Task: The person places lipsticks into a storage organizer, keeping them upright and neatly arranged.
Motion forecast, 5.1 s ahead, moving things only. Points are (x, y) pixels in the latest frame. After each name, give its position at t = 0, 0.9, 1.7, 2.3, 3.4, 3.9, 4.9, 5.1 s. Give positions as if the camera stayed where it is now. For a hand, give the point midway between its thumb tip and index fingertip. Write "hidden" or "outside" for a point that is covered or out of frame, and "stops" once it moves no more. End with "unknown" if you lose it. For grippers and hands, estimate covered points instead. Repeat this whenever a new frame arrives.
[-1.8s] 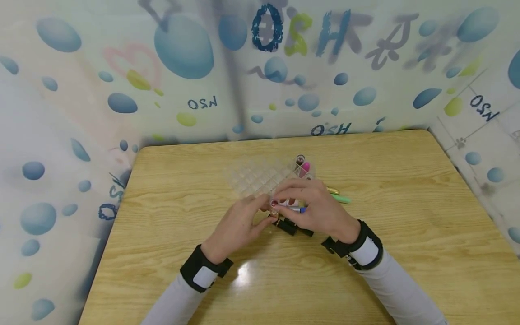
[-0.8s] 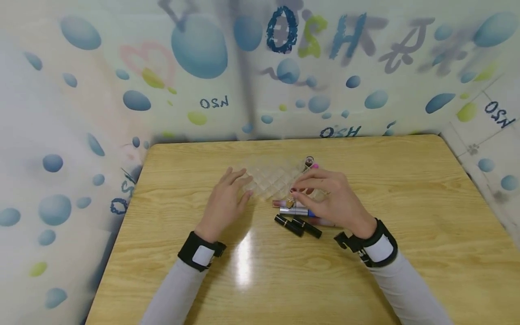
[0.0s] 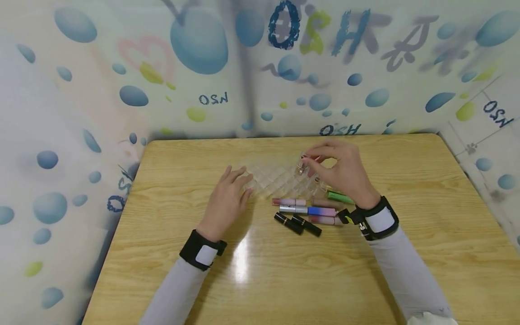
rose-gold lipstick: (302, 165) (295, 154) (295, 159) stops
left hand: (247, 183) (247, 183) (247, 183) (247, 183) (247, 182) (258, 189) (265, 219) (265, 221)
right hand: (300, 160) (291, 148) (289, 155) (288, 159) (291, 172) (286, 202) (281, 228) (281, 228)

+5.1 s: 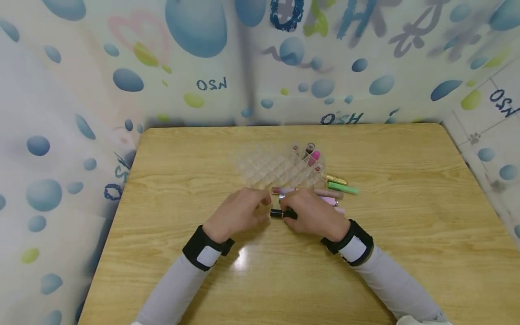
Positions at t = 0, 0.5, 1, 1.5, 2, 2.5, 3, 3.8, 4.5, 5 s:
black lipstick with gold band: (285, 214) (283, 211) (284, 196) (284, 194) (286, 195) (285, 200) (286, 197) (287, 192) (289, 178) (295, 163)
left hand: (265, 212) (269, 215) (268, 203) (272, 199) (275, 201) (281, 206) (279, 203) (247, 168) stops
right hand: (281, 219) (277, 214) (281, 199) (289, 195) (287, 194) (281, 201) (284, 198) (285, 194) (288, 177) (294, 161)

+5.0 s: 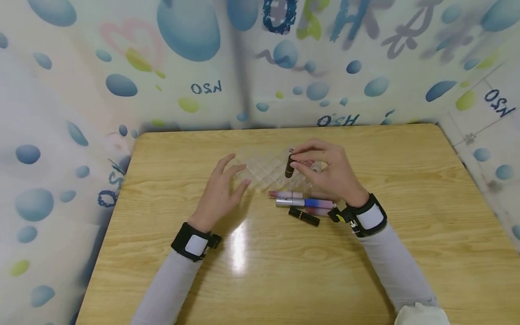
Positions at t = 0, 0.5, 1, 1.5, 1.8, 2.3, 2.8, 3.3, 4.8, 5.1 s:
black lipstick with gold band: (290, 166) (295, 153) (299, 150) (299, 153) stops
left hand: (243, 174) (243, 174) (242, 174) (242, 174) (242, 174) (242, 174) (243, 174) (243, 174) (264, 187) (271, 195)
right hand: (289, 164) (295, 149) (298, 146) (297, 148) (297, 150) (295, 154) (293, 158) (293, 158) (289, 208) (294, 219)

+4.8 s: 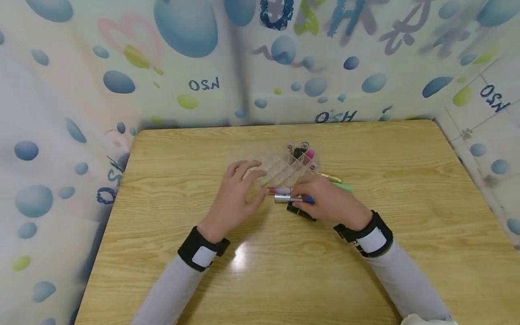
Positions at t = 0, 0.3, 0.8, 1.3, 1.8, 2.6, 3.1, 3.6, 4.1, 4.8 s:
black lipstick with gold band: (301, 211) (301, 211) (301, 213) (298, 214) (294, 207) (290, 193) (292, 192) (292, 193) (288, 197) (297, 184)
left hand: (262, 183) (270, 191) (271, 197) (273, 203) (281, 209) (274, 198) (276, 198) (279, 202) (283, 206) (253, 174)
right hand: (287, 204) (292, 214) (292, 218) (289, 218) (284, 210) (296, 198) (298, 193) (296, 191) (285, 197) (296, 186)

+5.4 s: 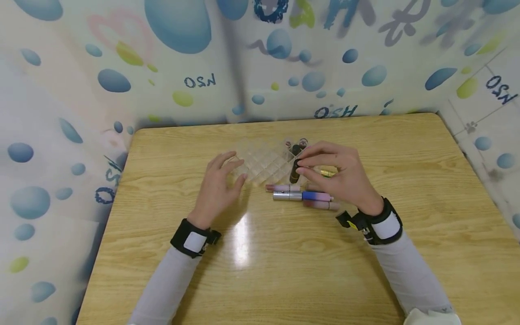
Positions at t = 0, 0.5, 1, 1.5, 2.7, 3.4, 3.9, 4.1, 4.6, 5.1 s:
black lipstick with gold band: (296, 172) (299, 159) (303, 152) (304, 150) (302, 154) stops
right hand: (295, 171) (299, 157) (302, 148) (303, 146) (302, 152) (300, 156) (298, 156) (298, 157) stops

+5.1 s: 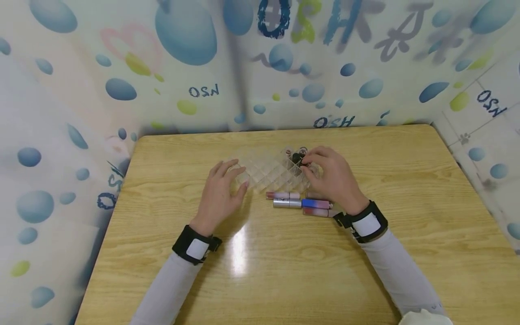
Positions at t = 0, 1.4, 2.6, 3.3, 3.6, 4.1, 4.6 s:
silver and blue-pink lipstick: (301, 203) (297, 204) (291, 210) (290, 208) (286, 205) (282, 201) (277, 202)
left hand: (241, 176) (265, 194) (271, 210) stops
right hand: (298, 167) (285, 204) (281, 212) (278, 211) (275, 208) (272, 205) (270, 203)

